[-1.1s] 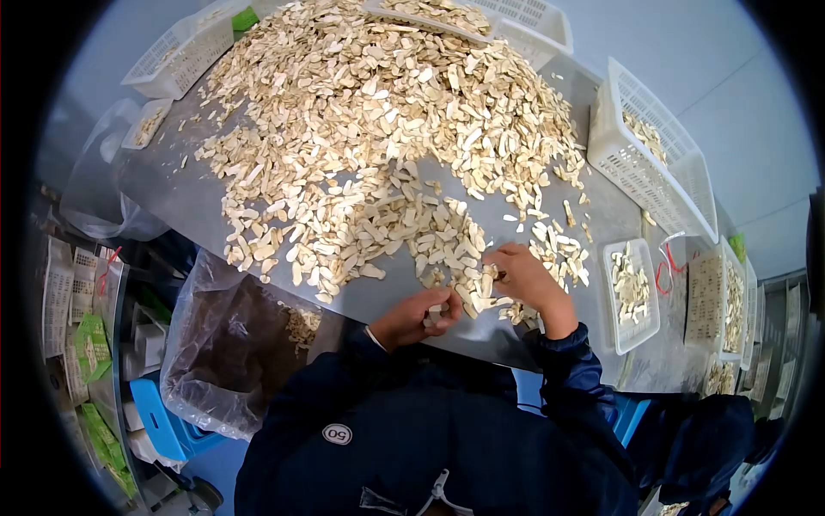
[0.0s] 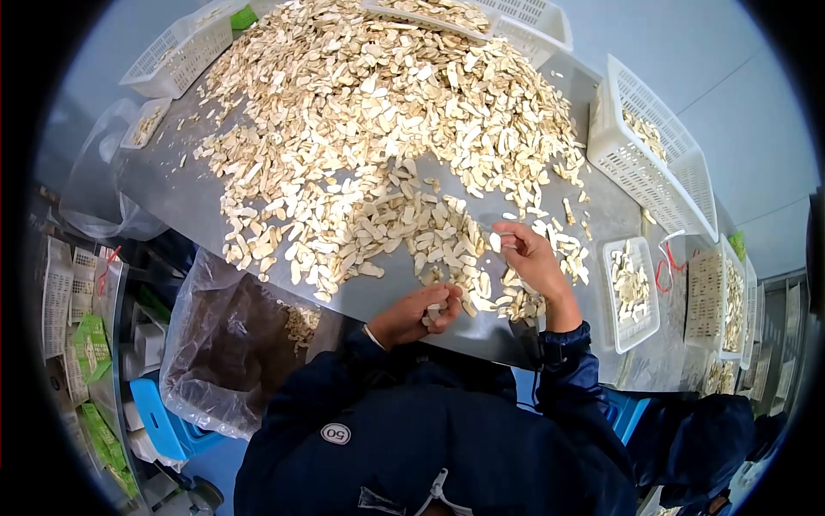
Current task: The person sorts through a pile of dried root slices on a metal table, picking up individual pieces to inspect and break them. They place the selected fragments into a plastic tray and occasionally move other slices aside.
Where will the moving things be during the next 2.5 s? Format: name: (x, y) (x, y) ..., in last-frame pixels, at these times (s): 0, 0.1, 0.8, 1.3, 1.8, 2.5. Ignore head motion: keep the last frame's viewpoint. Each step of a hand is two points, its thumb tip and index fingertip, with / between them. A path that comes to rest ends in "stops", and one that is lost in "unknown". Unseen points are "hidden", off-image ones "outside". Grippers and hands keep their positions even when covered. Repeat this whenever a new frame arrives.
tan dried root slice: hidden hidden (488, 242) (500, 237) (512, 245) (512, 245)
right hand: (505, 250)/(496, 229) (504, 250)/(496, 229) (493, 244)/(484, 229) (506, 241)/(503, 217) (520, 273)/(511, 261) (563, 298)/(569, 284)

